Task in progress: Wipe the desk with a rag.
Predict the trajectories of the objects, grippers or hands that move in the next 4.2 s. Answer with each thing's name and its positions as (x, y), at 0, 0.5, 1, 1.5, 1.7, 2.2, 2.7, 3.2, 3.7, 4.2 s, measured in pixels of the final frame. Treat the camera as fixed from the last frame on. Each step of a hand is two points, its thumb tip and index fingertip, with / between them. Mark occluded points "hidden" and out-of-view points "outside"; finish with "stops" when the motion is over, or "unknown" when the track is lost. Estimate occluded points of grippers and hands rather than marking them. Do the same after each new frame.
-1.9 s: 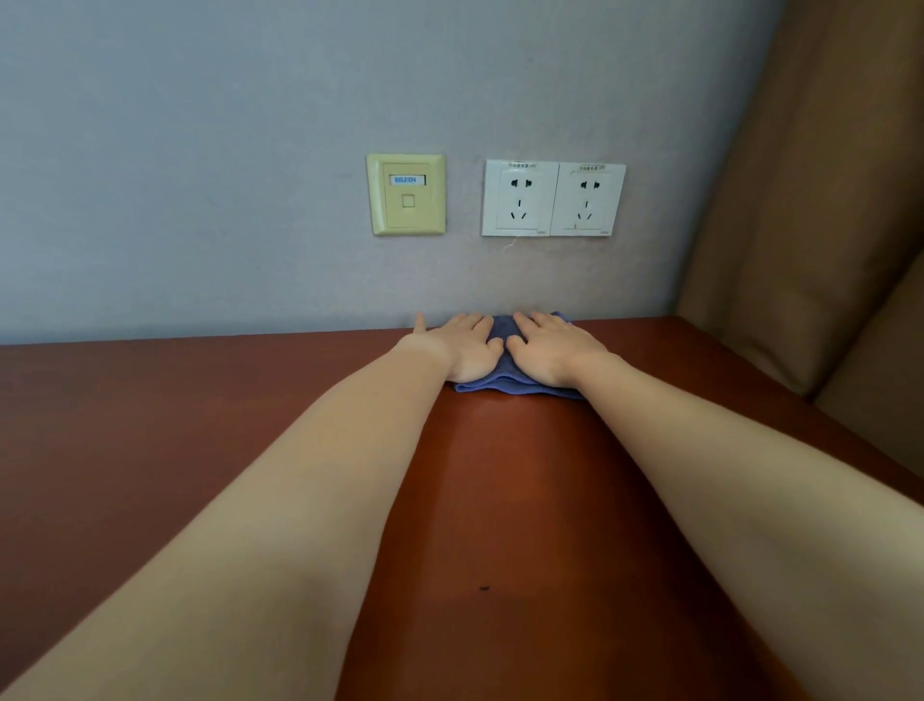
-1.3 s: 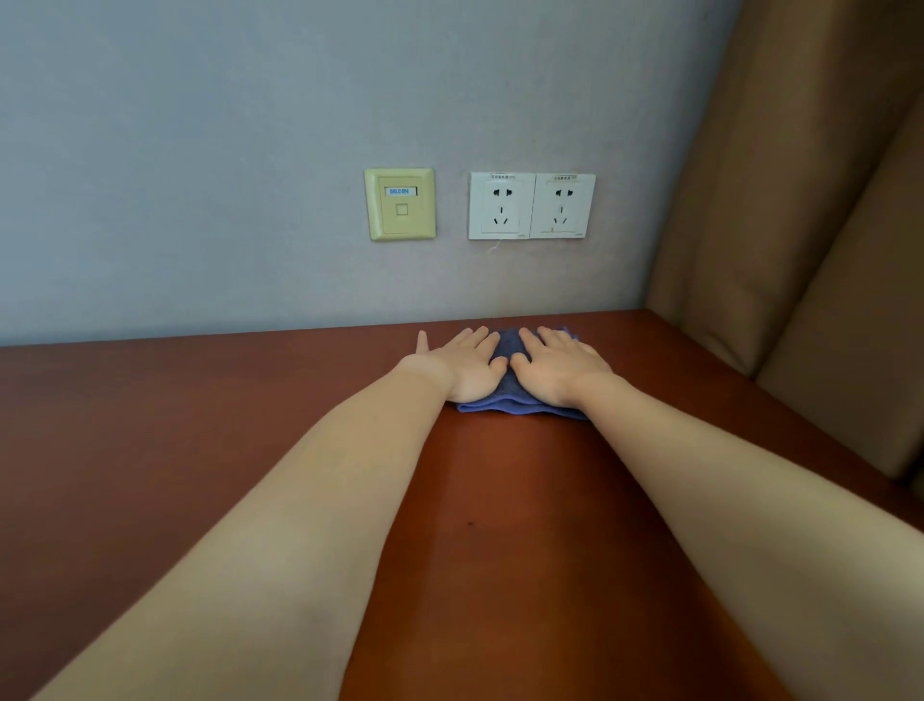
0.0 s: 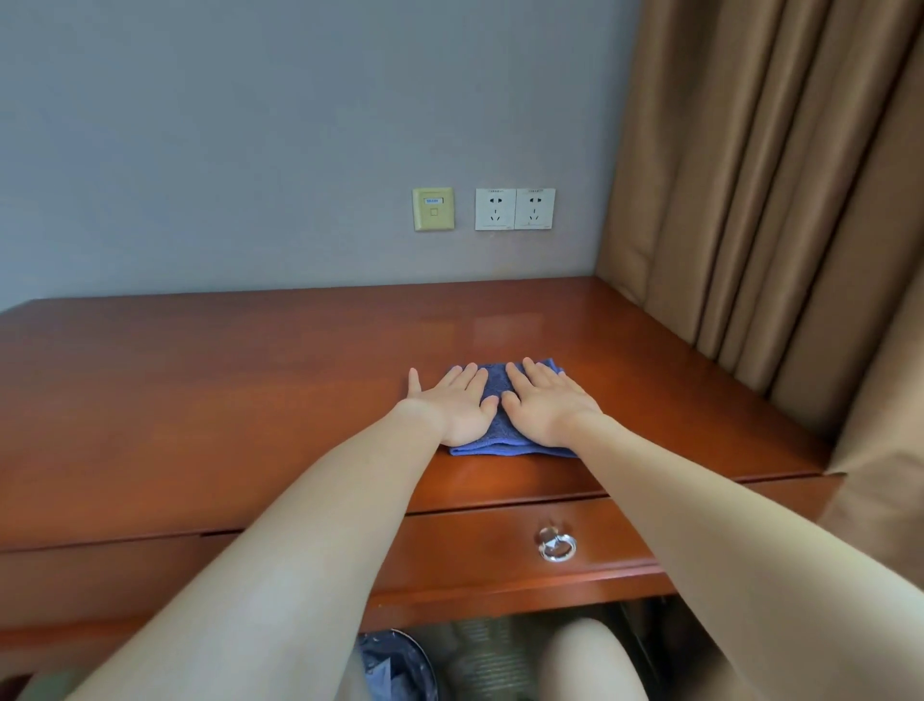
blue folded rag: (505, 409) (534, 439) (622, 450) (726, 460) (751, 458) (796, 467) (812, 478) (753, 474) (682, 468) (684, 462)
left hand: (490, 392)/(481, 366) (519, 420)/(506, 387) (605, 423)/(587, 389) (714, 426)/(693, 390) (738, 425)/(716, 390) (783, 425)/(762, 390) (795, 434)/(770, 399) (744, 442)/(714, 401) (655, 444)/(630, 401) (640, 439)/(615, 399)
right hand: (505, 387)/(510, 360) (535, 414)/(537, 382) (620, 418)/(619, 386) (730, 424)/(726, 392) (757, 425)/(752, 392) (805, 426)/(793, 401) (816, 435)/(804, 410) (759, 439)/(756, 402) (686, 424)/(663, 409) (681, 421)/(673, 450)

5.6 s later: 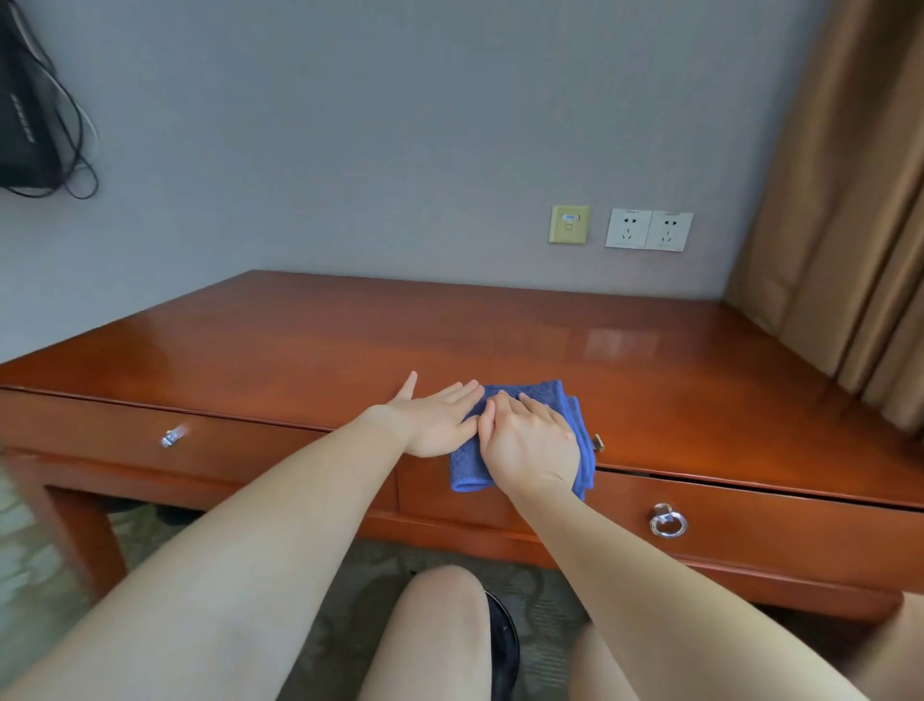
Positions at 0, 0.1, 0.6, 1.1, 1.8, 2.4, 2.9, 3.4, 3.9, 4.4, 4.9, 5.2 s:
blue folded rag: (520, 438) (506, 436) (496, 437) (636, 440) (724, 435) (605, 416) (603, 408) (601, 360) (603, 322) (603, 308) (601, 325) (596, 344)
left hand: (482, 412)/(480, 385) (469, 409)/(468, 383) (462, 408)/(468, 380) (613, 413)/(609, 384) (701, 405)/(698, 379) (572, 392)/(573, 367) (583, 385)/(574, 361) (586, 339)/(580, 323) (591, 306)/(586, 295) (592, 295)/(587, 286) (588, 311)/(584, 301) (582, 328)/(577, 314)
right hand: (494, 410)/(497, 440) (480, 403)/(483, 417) (489, 406)/(482, 381) (636, 412)/(631, 384) (724, 410)/(720, 383) (602, 393)/(598, 370) (605, 387)/(610, 364) (603, 341)/(608, 326) (606, 308)/(610, 297) (607, 297)/(612, 289) (605, 314)/(609, 303) (600, 331)/(603, 318)

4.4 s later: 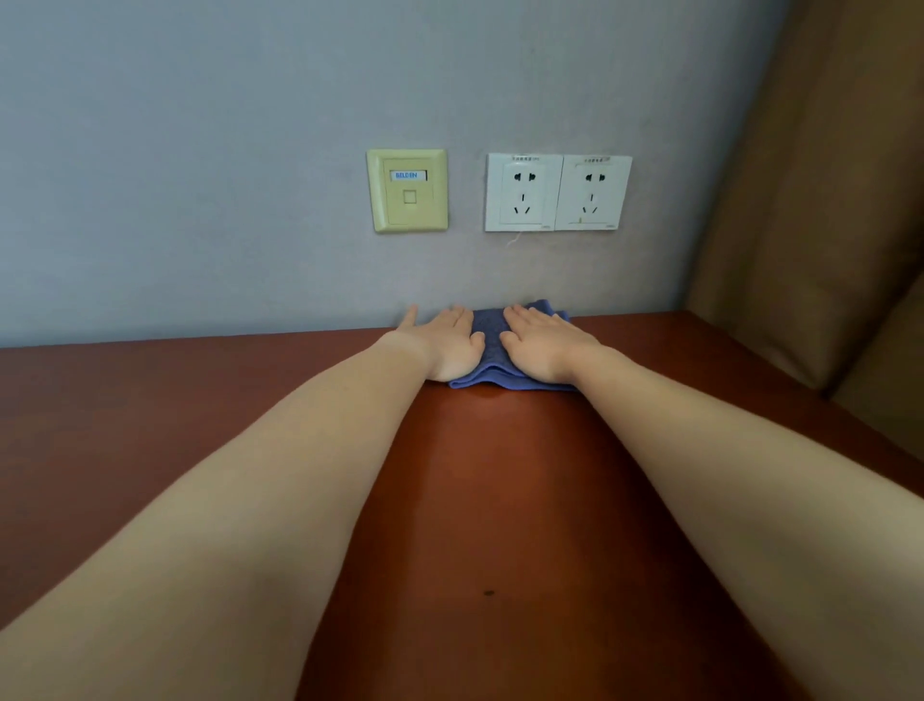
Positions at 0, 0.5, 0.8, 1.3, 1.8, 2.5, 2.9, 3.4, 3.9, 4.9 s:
blue folded rag: (500, 350) (503, 409) (502, 498) outside hidden outside outside (362, 505) (390, 376) (373, 426)
left hand: (476, 331)/(465, 307) (472, 389)/(461, 353) (461, 479)/(446, 416) outside/(391, 650) unknown
right hand: (504, 330)/(509, 307) (508, 387)/(511, 352) (506, 472)/(508, 413) outside/(503, 627) unknown

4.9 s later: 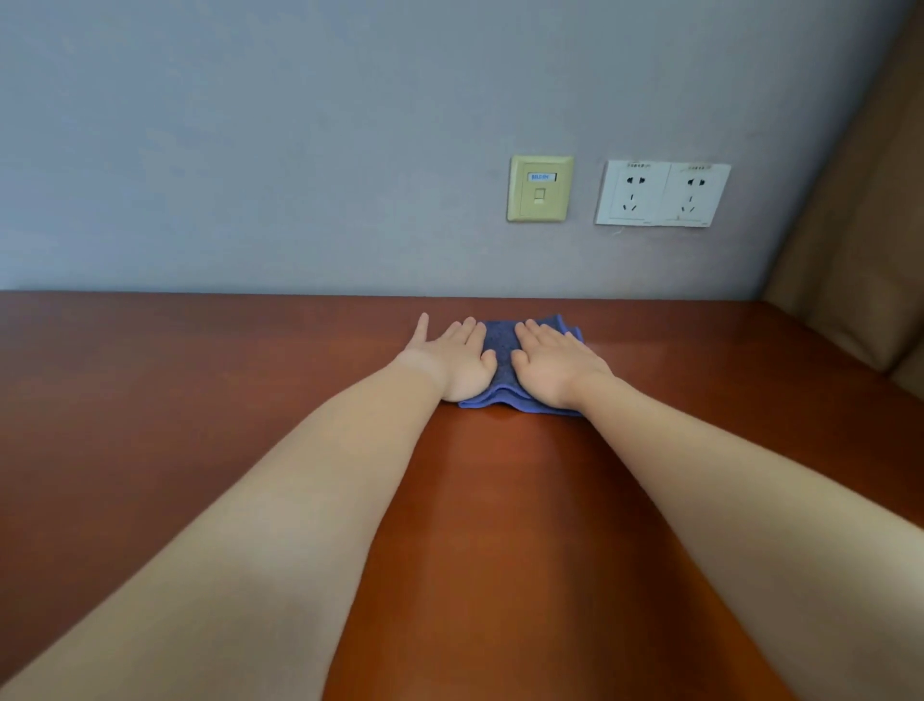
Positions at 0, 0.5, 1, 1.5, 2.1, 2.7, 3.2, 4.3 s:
blue folded rag: (513, 367) (491, 486) (454, 677) outside outside (413, 608) (428, 442) (441, 318)
left hand: (486, 348)/(476, 320) (455, 468)/(442, 412) (399, 681)/(391, 557) outside/(341, 692) outside/(334, 656) (362, 585)/(359, 494) (398, 418)/(392, 373) (419, 303)/(412, 296)
right hand: (515, 348)/(520, 322) (493, 460)/(500, 407) (467, 656)/(479, 539) outside/(452, 666) outside/(443, 634) (411, 580)/(428, 488) (430, 416)/(441, 373) (443, 304)/(452, 295)

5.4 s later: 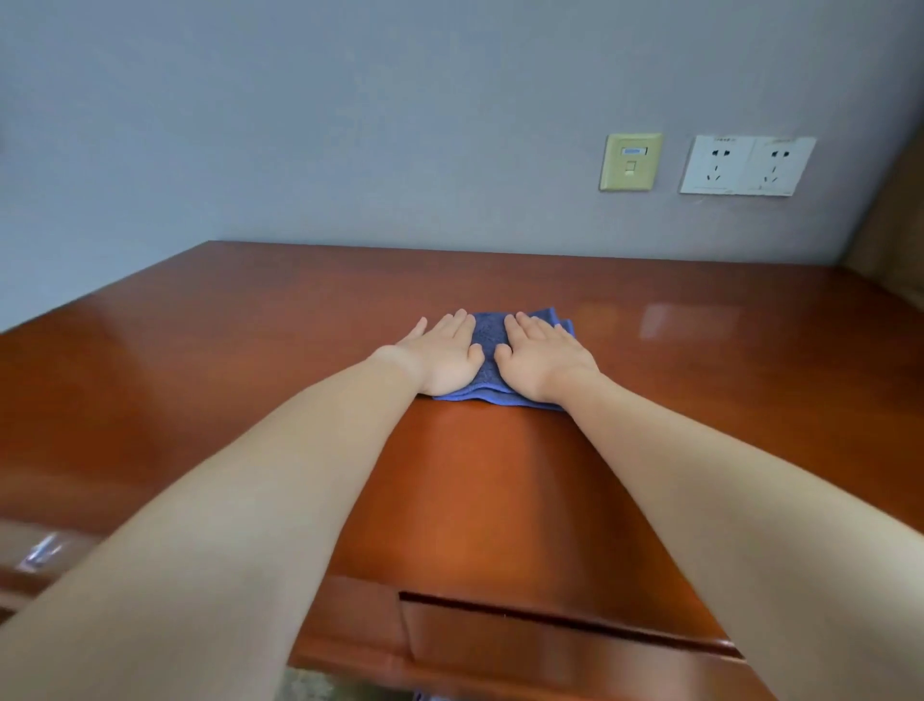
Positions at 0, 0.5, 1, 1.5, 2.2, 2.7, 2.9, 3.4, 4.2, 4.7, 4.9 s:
blue folded rag: (495, 360) (471, 441) (461, 520) (456, 505) (456, 397) (470, 321) (473, 301) (472, 297) (475, 270) (463, 305) (451, 329)
left hand: (474, 344)/(468, 315) (442, 426)/(435, 379) (423, 499)/(416, 432) (420, 482)/(416, 418) (434, 371)/(431, 334) (453, 302)/(449, 280) (456, 284)/(452, 265) (456, 281)/(451, 262) (460, 258)/(456, 243) (441, 291)/(438, 271) (430, 314)/(427, 290)
right hand: (500, 343)/(509, 315) (476, 420)/(488, 374) (464, 489)/(478, 425) (458, 476)/(472, 412) (459, 369)/(472, 335) (473, 303)/(481, 281) (476, 285)/(484, 266) (476, 281)/(483, 263) (479, 258)/(486, 244) (464, 291)/(472, 271) (454, 313)/(464, 291)

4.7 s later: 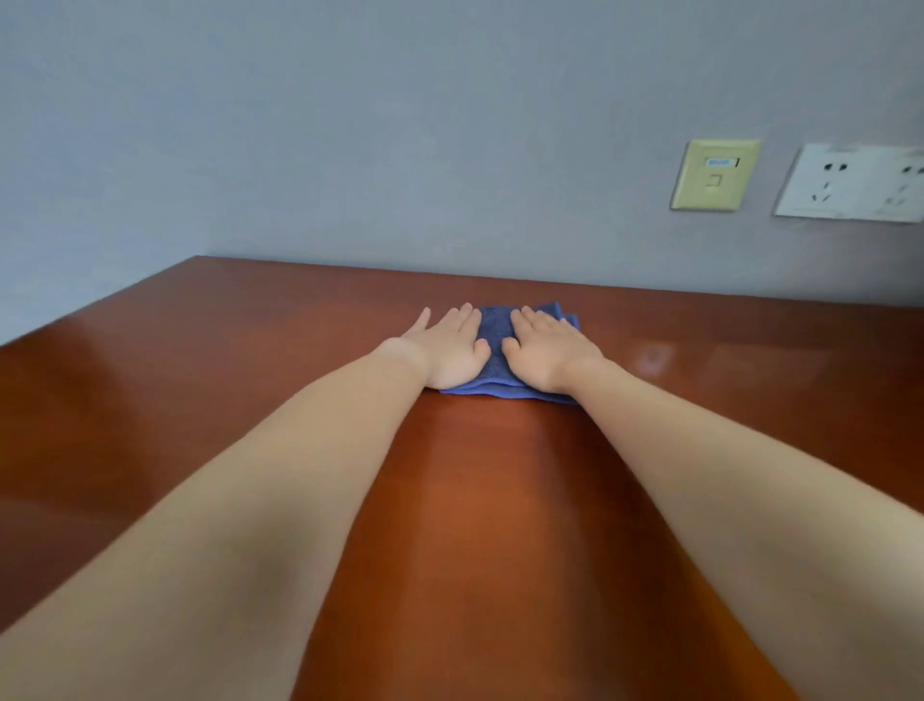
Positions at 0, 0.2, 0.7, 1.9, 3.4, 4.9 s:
blue folded rag: (504, 354) (494, 393) (484, 513) (441, 642) (460, 299) (347, 517)
left hand: (479, 339)/(473, 310) (469, 378)/(461, 340) (448, 504)/(441, 433) (384, 635)/(387, 519) (440, 282)/(438, 264) (299, 509)/(302, 438)
right hand: (507, 338)/(514, 309) (499, 374)/(508, 339) (490, 492)/(504, 425) (443, 613)/(463, 507) (463, 284)/(471, 266) (345, 495)/(367, 424)

